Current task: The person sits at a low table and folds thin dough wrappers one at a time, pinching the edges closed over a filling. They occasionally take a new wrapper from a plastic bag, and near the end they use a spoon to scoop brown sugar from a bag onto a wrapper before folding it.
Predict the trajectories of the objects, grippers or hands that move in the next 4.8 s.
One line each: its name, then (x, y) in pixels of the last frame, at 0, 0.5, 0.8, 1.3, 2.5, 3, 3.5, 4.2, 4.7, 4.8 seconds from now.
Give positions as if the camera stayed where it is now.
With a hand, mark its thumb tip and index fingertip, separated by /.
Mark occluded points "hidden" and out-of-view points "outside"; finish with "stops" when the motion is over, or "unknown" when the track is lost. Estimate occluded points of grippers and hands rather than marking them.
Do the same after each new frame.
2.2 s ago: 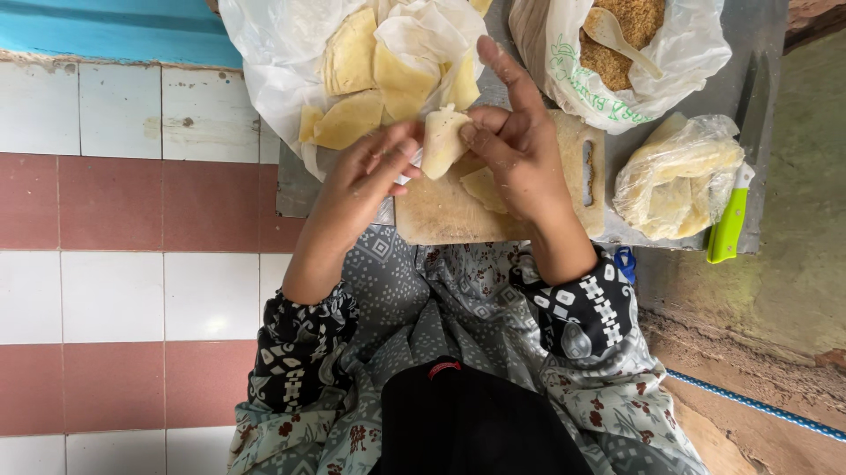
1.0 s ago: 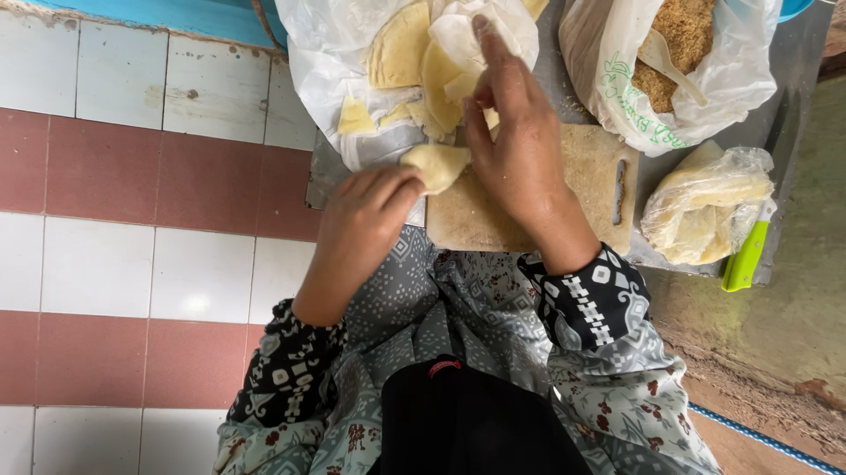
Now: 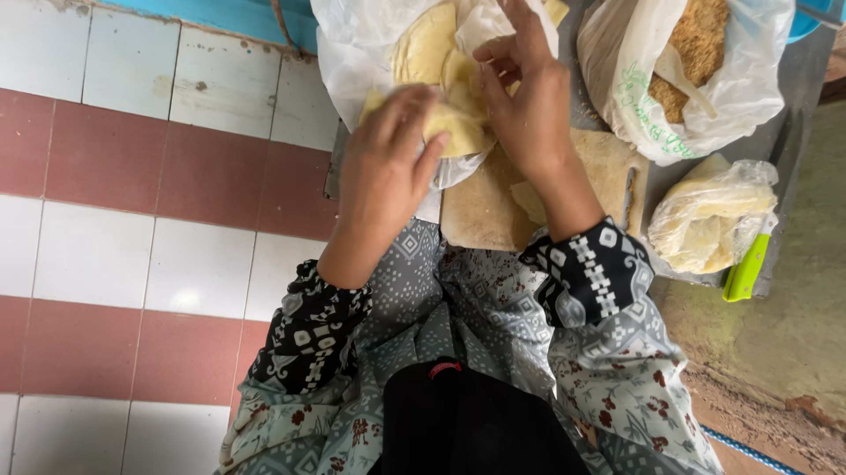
small dough scrap: (373, 103) (388, 119) (381, 121) (427, 158) (447, 164) (455, 182) (451, 177) (428, 176) (442, 195) (450, 195)
left hand: (427, 126)/(422, 99) (376, 121)/(371, 112) (376, 134)/(368, 103) (419, 162)/(411, 139) (443, 182)/(437, 173) (426, 195)/(423, 169) (433, 187)/(433, 175) (425, 191)/(410, 160) (436, 202)/(436, 163) (444, 202)/(443, 164)
right hand: (488, 66)/outside (509, 110)/(551, 35) (398, 116)/(412, 41) (442, 170)/(479, 64) (463, 183)/(521, 100) (482, 164)/(525, 92) (487, 156)/(504, 104) (439, 188)/(467, 105) (454, 197)/(490, 115) (462, 192)/(500, 115)

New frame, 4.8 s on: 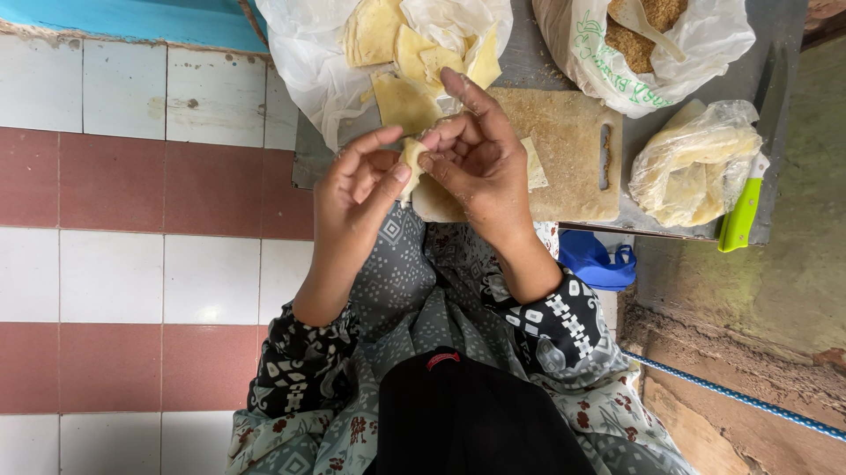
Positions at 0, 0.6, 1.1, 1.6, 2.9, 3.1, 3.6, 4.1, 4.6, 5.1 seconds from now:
small dough scrap: (411, 164) (405, 170) (388, 178) (398, 190) (481, 209) (501, 213) (504, 181) (515, 182) stops
left hand: (405, 172)/(401, 134) (409, 180)/(416, 167) (397, 191)/(401, 176) (393, 191)/(402, 180) (465, 190)/(465, 167) (397, 121)/(402, 115) (381, 124)/(385, 85) (377, 140)/(390, 78) (487, 204)/(505, 176) (501, 207)/(508, 173)
right hand: (424, 160)/(451, 76) (417, 169)/(409, 100) (399, 160)/(380, 104) (381, 83)/outside (498, 219)/(533, 150) (510, 213)/(545, 147) (513, 176)/(556, 111) (552, 183)/(576, 138) (643, 252)/(657, 205) (576, 213)/(561, 174)

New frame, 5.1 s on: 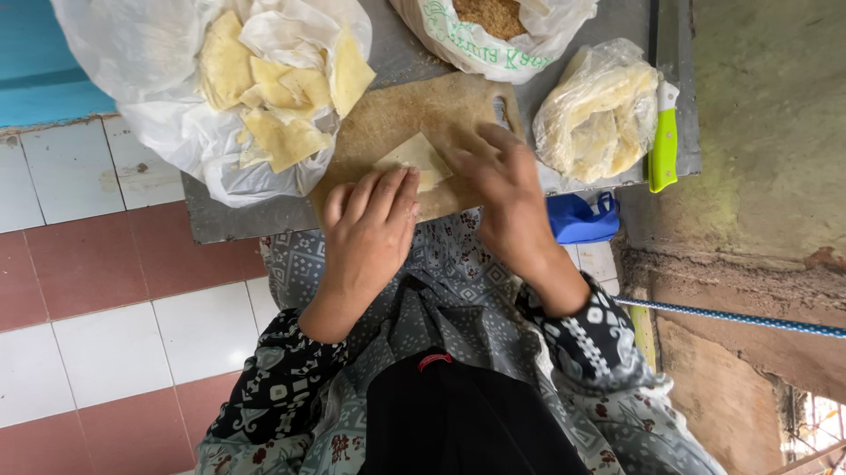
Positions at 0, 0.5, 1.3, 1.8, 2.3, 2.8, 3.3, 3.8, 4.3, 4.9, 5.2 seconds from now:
pale plastic spoon: (531, 5) (531, 5) outside (507, 26) (505, 84) (432, 164) (459, 151) outside outside stops
left hand: (414, 204)/(410, 170) (404, 170)/(383, 147) (405, 165)/(385, 159) (400, 161)/(393, 157) (391, 162)/(385, 162) (391, 161)/(390, 152) (397, 166)/(398, 157) (402, 165)/(397, 161) (404, 170)/(397, 165) (405, 170)/(399, 164) (402, 174)/(404, 157)
right hand: (492, 190)/(463, 157) (512, 127)/(488, 86) outside unknown

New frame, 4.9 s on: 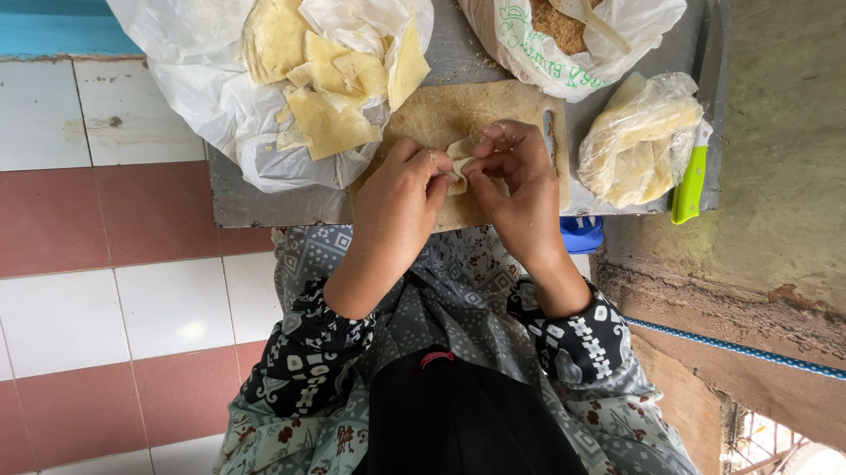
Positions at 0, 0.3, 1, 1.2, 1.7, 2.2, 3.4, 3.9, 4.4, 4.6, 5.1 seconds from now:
thin square dough wrapper: (460, 164) (459, 169) (465, 159) (465, 160) (459, 165) (461, 158) (464, 157) (465, 152) (470, 147) (467, 141) hidden
left hand: (448, 174)/(443, 167) (446, 179)/(452, 162) (447, 196)/(449, 180) (453, 179)/(450, 171) (451, 176)/(446, 163) (447, 165)/(439, 161) (450, 162)/(439, 157) (438, 181)/(446, 153) (438, 154)/(455, 106) (391, 132)/(416, 75) (244, 170)/(206, 116)
right hand: (473, 175)/(490, 133) (468, 181)/(481, 139) (472, 185)/(510, 143) (470, 184)/(507, 144) (463, 177)/(489, 139) (467, 179)/(499, 144) (469, 175)/(500, 142) (470, 177)/(489, 151) (483, 171)/(507, 115) (484, 163)/(513, 101) (423, 91)/outside

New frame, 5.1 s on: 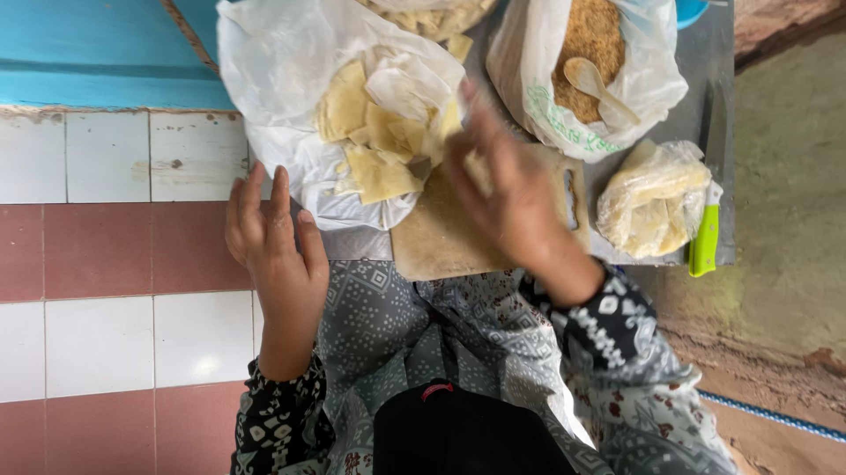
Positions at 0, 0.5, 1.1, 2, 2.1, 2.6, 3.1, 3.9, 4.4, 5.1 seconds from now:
yellow stack of dough wrappers: (381, 175) (381, 175) (388, 170) (419, 170) (419, 173) (423, 184) (426, 173) (430, 194) stops
left hand: (305, 214)/(282, 171) (299, 218)/(279, 197) (381, 196)/(372, 171) (417, 186)/(408, 166) (415, 189)/(408, 167) (387, 182)/(384, 163) (428, 198)/(425, 172) (418, 205)/(424, 198) (423, 208)/(422, 198) (432, 218)/(428, 207)

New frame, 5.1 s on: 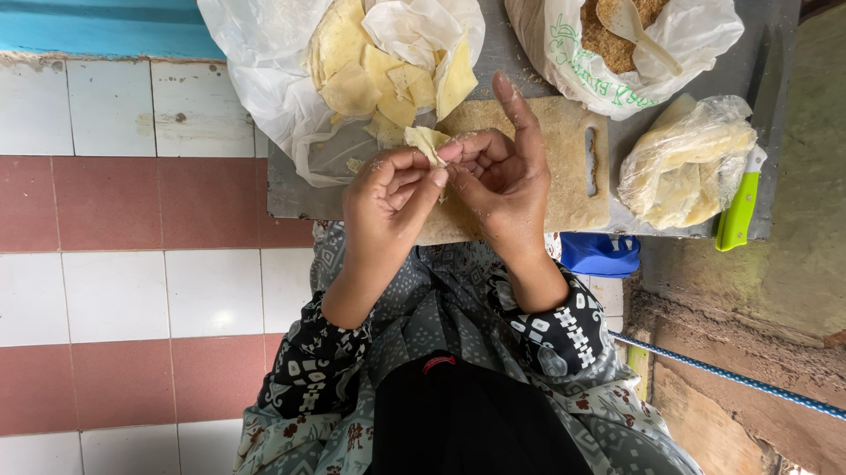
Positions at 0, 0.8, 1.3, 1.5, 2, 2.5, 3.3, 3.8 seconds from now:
yellow stack of dough wrappers: (427, 145) (437, 155) (455, 93) (406, 21) stops
thin wedge-shaped dough wrapper: hidden (412, 157) (362, 173) (388, 171) (484, 198) (508, 184) (514, 191) (514, 191)
left hand: (434, 176)/(429, 163) (389, 158)/(398, 153) (331, 173)/(332, 160) (382, 184)/(358, 154) (490, 203)/(467, 168) (489, 175)/(488, 151) (494, 214)/(507, 190) (599, 221)/(640, 188)
right hand: (454, 171)/(506, 82) (477, 148)/(526, 81) (476, 117)/(480, 82) (442, 170)/(444, 134) (522, 215)/(530, 184) (536, 181)/(553, 150) (669, 242)/(671, 206) (637, 259)/(631, 217)

